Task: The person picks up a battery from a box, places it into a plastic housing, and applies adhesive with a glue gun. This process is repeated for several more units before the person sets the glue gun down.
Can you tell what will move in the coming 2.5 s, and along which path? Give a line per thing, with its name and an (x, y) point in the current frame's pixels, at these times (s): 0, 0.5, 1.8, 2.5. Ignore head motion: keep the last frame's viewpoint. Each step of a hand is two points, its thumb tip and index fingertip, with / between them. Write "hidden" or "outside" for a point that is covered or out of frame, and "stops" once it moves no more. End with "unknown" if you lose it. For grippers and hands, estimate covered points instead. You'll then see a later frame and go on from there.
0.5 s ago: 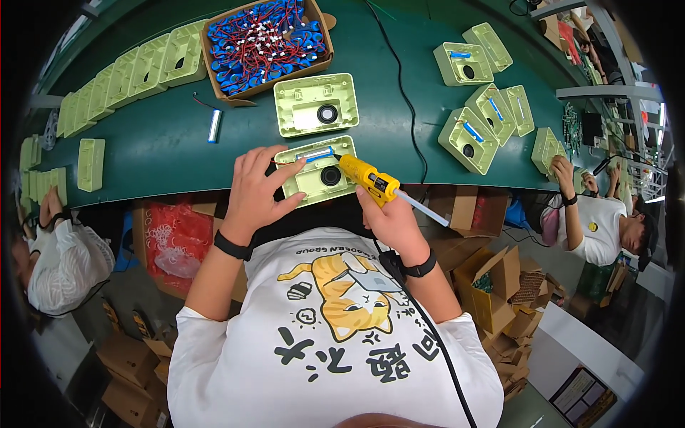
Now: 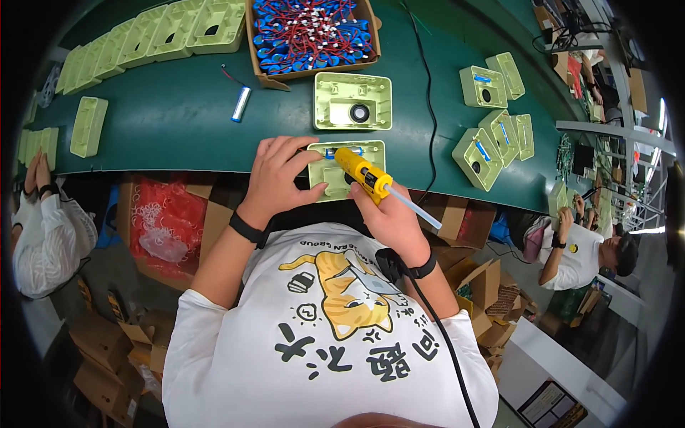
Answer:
yellow hot glue gun: (364, 174) (363, 177) (373, 179) (468, 222)
light green plastic housing with blue battery: (346, 170) (346, 170) (348, 166) (459, 182)
left hand: (319, 185)/(315, 161) (324, 185)/(317, 164) (320, 195)/(319, 156) (426, 186)/(447, 161)
right hand: (354, 188)/(353, 181) (350, 191)/(352, 187) (363, 191)/(354, 187) (462, 233)/(451, 232)

